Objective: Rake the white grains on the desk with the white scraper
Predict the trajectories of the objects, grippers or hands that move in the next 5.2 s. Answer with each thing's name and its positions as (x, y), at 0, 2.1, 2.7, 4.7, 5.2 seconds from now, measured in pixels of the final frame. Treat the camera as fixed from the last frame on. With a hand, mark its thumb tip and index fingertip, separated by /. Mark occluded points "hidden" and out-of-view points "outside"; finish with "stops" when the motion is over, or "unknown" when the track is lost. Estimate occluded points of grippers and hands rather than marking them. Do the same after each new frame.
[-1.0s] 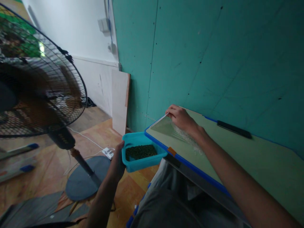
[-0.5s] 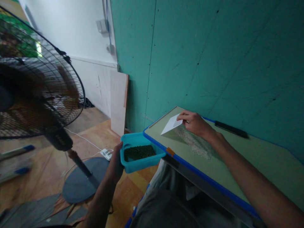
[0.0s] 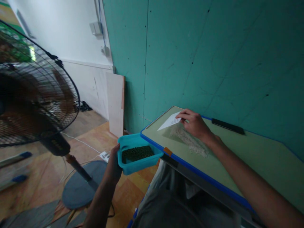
teal plastic tub of green beans: (140, 153) (138, 154) (138, 154) (125, 114) (179, 104)
white slotted scraper: (170, 121) (193, 128) (217, 137) (196, 130) (197, 131)
left hand: (122, 142)/(131, 140) (122, 143)/(130, 144) (122, 142)/(130, 143) (107, 107)/(113, 105) (169, 91)/(171, 97)
right hand: (182, 119)/(175, 119) (204, 125)/(195, 126) (229, 134)/(220, 135) (211, 124)/(205, 125) (211, 126)/(203, 126)

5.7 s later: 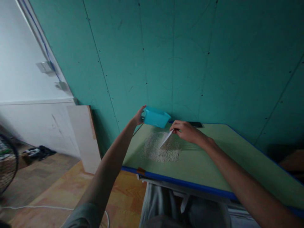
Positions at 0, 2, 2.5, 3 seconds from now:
teal plastic tub of green beans: (156, 118) (165, 162) (155, 155) (143, 123)
left hand: (146, 106)/(148, 111) (126, 148)/(132, 147) (121, 145)/(129, 145) (123, 120)/(129, 121)

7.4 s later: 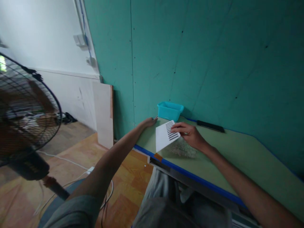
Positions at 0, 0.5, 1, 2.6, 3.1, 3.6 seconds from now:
white slotted scraper: (166, 135) (179, 132) (192, 148) (214, 134) (196, 135) (196, 125)
right hand: (177, 132)/(170, 132) (189, 127)/(182, 129) (217, 150)/(200, 147) (219, 126)/(219, 126) (200, 129)/(198, 128) (203, 116)/(200, 111)

